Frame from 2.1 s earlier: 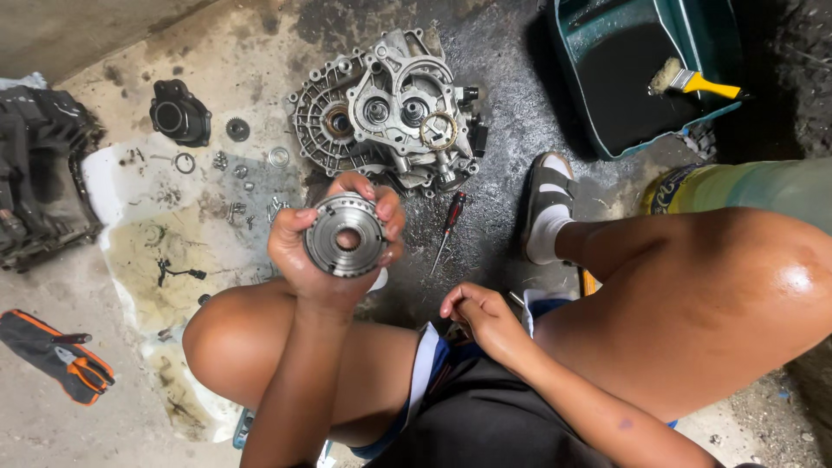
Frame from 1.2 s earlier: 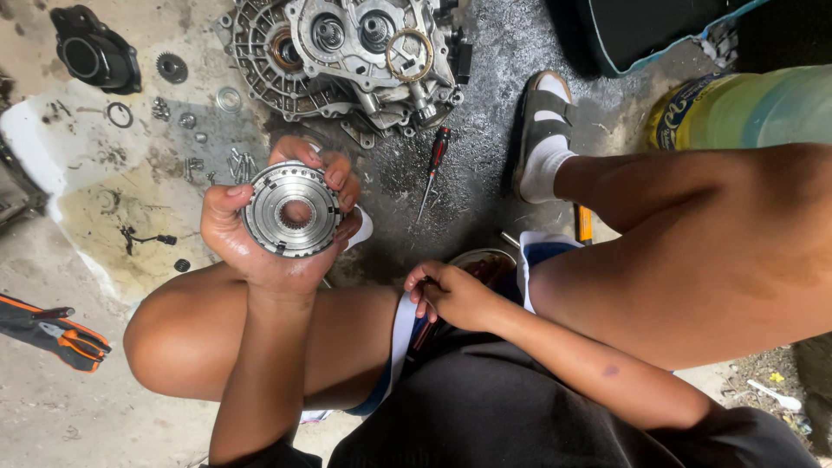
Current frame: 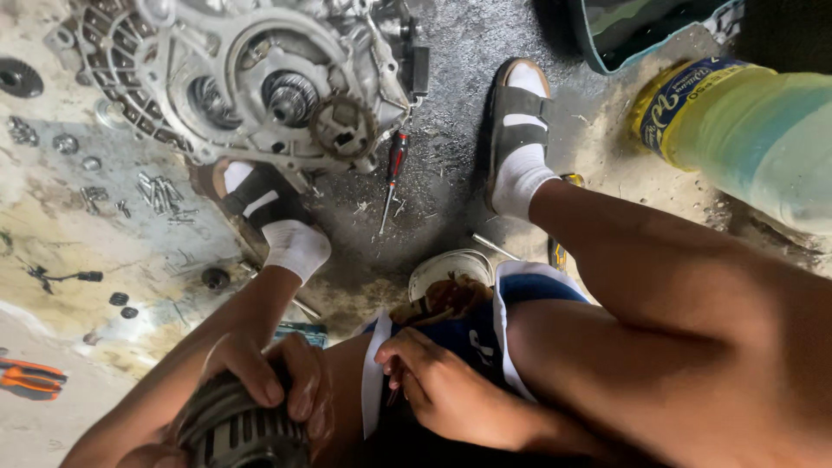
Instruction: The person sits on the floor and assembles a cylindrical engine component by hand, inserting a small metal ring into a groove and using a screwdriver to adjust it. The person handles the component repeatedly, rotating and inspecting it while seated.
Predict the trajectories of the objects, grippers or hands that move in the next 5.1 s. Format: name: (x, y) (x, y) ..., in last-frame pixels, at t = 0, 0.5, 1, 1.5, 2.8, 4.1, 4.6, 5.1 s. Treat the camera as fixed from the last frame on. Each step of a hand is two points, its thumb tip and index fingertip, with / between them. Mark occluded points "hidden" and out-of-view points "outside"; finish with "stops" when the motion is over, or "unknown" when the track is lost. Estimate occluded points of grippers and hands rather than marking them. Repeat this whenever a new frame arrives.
splined steel synchronizer hub: (250, 442) (248, 379) outside outside outside outside (589, 404) (579, 399)
grooved steel synchronizer sleeve ring: (237, 419) (248, 365) outside outside outside outside outside outside
left hand: (190, 392)/(277, 352) (167, 377)/(257, 339) outside outside outside (456, 467)/(520, 445) outside/(526, 457) outside/(524, 460)
right hand: (408, 375)/(385, 363) (375, 425)/(357, 414) outside outside outside outside (672, 421)/(620, 414) (651, 402)/(606, 408)

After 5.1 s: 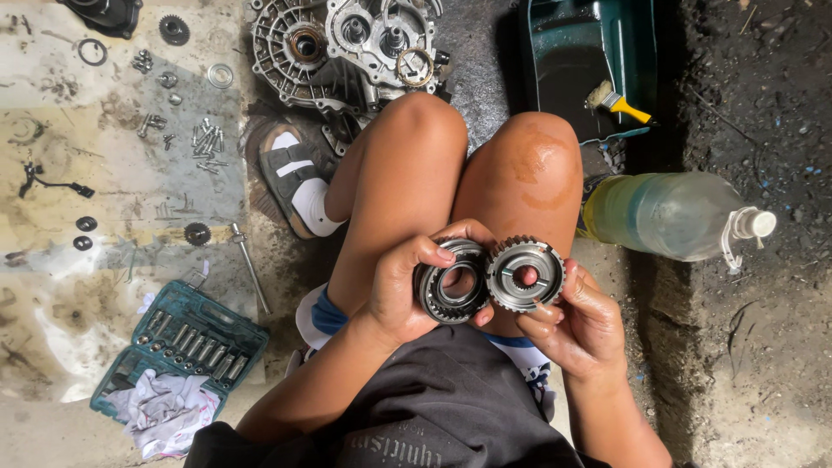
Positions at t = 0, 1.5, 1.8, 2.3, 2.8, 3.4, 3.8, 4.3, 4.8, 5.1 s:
splined steel synchronizer hub: (526, 274) (544, 290) (551, 285) (483, 289) stops
grooved steel synchronizer sleeve ring: (455, 279) (455, 278) (456, 281) (466, 288) (464, 287) (468, 291) (471, 288) stops
left hand: (441, 254)/(491, 251) (437, 237)/(486, 253) (442, 238)/(490, 259) (474, 244)/(500, 252) (474, 248)/(492, 252) (471, 249)/(498, 259) (476, 246)/(496, 257) (472, 250)/(493, 256) (465, 255)/(493, 252) (463, 252)/(492, 250)
right hand: (575, 267)/(545, 277) (546, 279)/(514, 294) (565, 260)/(532, 279) (507, 264)/(518, 278) (466, 324)/(499, 251) (464, 329)/(508, 261) (468, 322)/(506, 255) (466, 322)/(506, 255) (463, 325)/(508, 260) (462, 329)/(509, 265)

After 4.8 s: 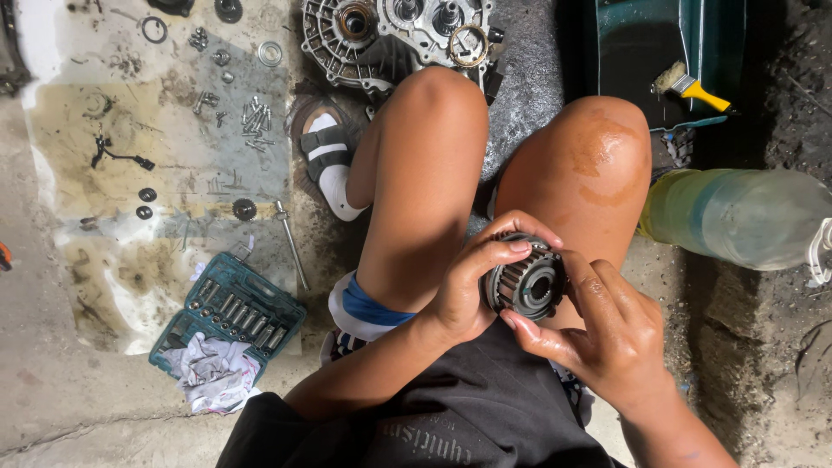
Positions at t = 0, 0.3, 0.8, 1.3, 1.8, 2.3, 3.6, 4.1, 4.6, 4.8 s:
splined steel synchronizer hub: (533, 283) (532, 285) (532, 283) (541, 305) (570, 281) (571, 286) (517, 276) (523, 284) (504, 289) (504, 284)
grooved steel synchronizer sleeve ring: (520, 276) (520, 276) (521, 274) (527, 298) (554, 279) (555, 282) (513, 273) (520, 279) (500, 285) (500, 280)
small metal synchronizer key: hidden hidden hidden hidden hidden hidden (617, 254) (599, 261) (559, 305) (546, 300)
left hand: (517, 247)/(548, 245) (515, 243)/(547, 243) (519, 237)/(551, 240) (542, 243)/(563, 261) (564, 221)/(584, 237) (564, 228)/(585, 241) (511, 243)/(548, 244) (514, 252)/(556, 254) (493, 265)/(533, 265) (493, 264)/(535, 254)
right hand: (509, 320)/(565, 255) (508, 324)/(565, 261) (514, 323)/(565, 252) (538, 347)/(558, 260) (566, 346)/(593, 230) (574, 328)/(593, 242) (635, 256)/(602, 228) (616, 266)/(596, 244) (578, 306)/(567, 292) (567, 311)/(563, 297)

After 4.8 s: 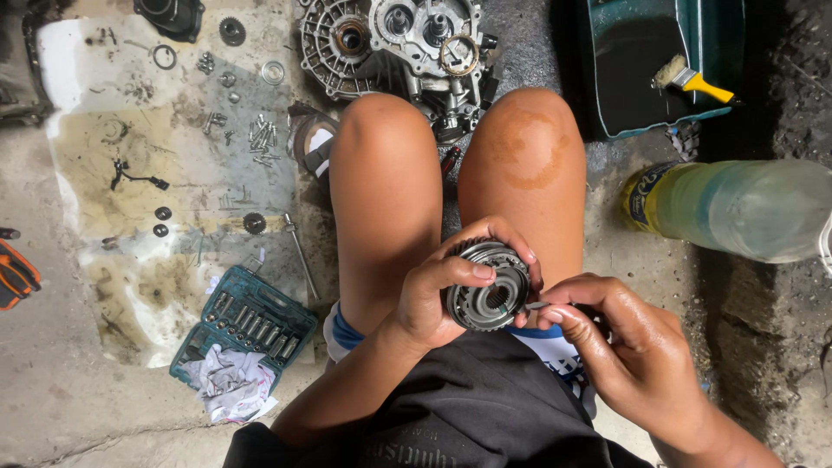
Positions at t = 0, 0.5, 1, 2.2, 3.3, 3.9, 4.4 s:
splined steel synchronizer hub: (493, 291) (511, 285) (513, 281) (506, 277) (504, 287) (525, 290) (517, 269)
grooved steel synchronizer sleeve ring: (489, 287) (506, 282) (508, 279) (500, 275) (500, 284) (516, 285) (511, 265)
small metal synchronizer key: (537, 306) (523, 315) (515, 304) (508, 299) hidden hidden hidden
left hand: (480, 272)/(522, 260) (502, 265)/(535, 254) (518, 263)/(527, 243) (513, 264)/(521, 245) (492, 258)/(533, 259) (518, 234)/(550, 253) (502, 237)/(544, 239)
right hand: (557, 315)/(554, 302) (540, 329)/(540, 310) (526, 316)/(535, 309) (524, 301)/(516, 296) (637, 301)/(609, 286) (551, 273)/(536, 247) (625, 238)/(629, 233)

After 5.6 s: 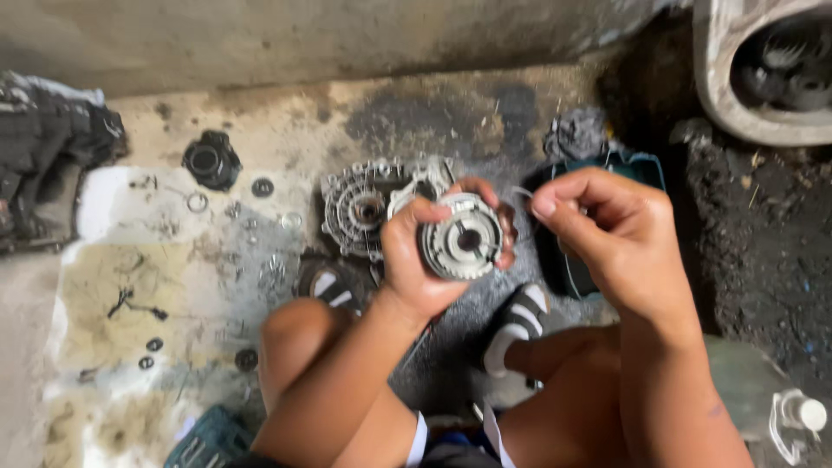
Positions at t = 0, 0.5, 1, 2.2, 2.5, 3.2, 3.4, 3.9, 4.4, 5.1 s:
splined steel synchronizer hub: (465, 239) (468, 243) (459, 237) (438, 266) (460, 199) (431, 199) (423, 206) (415, 185) (427, 189) (440, 189)
grooved steel synchronizer sleeve ring: (460, 238) (462, 242) (454, 234) (430, 274) (450, 214) (427, 200) (419, 207) (407, 193) (415, 194) (431, 194)
thin wire spring ring: (519, 194) (534, 194) (495, 179) (503, 196) (489, 170) (460, 119) (452, 123) hidden hidden (441, 116)
left hand: (436, 208)/(487, 199) (441, 209)/(492, 205) (434, 205)/(499, 178) (396, 230)/(457, 219) (409, 151)/(467, 151) (388, 171)/(442, 153) (383, 180)/(437, 160) (376, 162)/(411, 143) (388, 152)/(425, 148) (401, 152)/(450, 146)
right hand: (546, 207)/(543, 207) (582, 178)/(575, 191) (523, 191)/(521, 195) (526, 237)/(531, 212) (637, 99)/(609, 89) (540, 141)/(510, 133) (550, 155)/(518, 140) (525, 170)/(506, 170) (416, 252)/(428, 137) (446, 242)/(453, 181)

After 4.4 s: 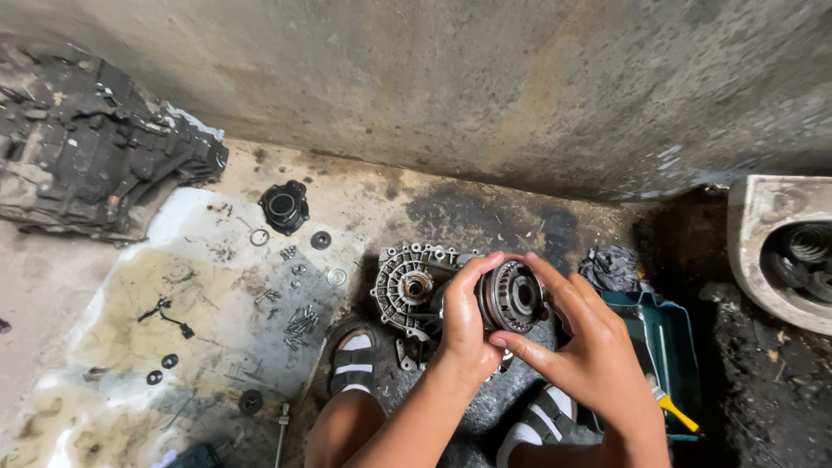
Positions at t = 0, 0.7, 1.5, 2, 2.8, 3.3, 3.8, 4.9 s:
splined steel synchronizer hub: (519, 294) (531, 297) (592, 288) (636, 296) (651, 304) (620, 307) (589, 293) (584, 294)
grooved steel synchronizer sleeve ring: (507, 295) (522, 299) (574, 292) (636, 297) (651, 304) (620, 307) (587, 294) (582, 294)
toothed steel gear: hidden hidden (526, 299) (527, 302) (522, 301) (514, 300) (506, 299) (507, 299)
thin wire spring ring: hidden (544, 241) (556, 244) (564, 248) (554, 237) (557, 243) (550, 242) (552, 238)
left hand: (490, 255)/(520, 260) (503, 259)/(546, 266) (513, 255)/(545, 264) (514, 258)/(557, 271) (508, 277)/(554, 271) (499, 274)/(543, 266) (487, 274)/(530, 263) (489, 275)/(534, 262)
right hand: (500, 344)/(533, 256) (527, 343)/(546, 295) (582, 315)/(582, 300) (711, 297)/(664, 276) (729, 302)/(684, 284) (691, 293)/(633, 280) (649, 288)/(617, 286) (643, 287)/(612, 289)

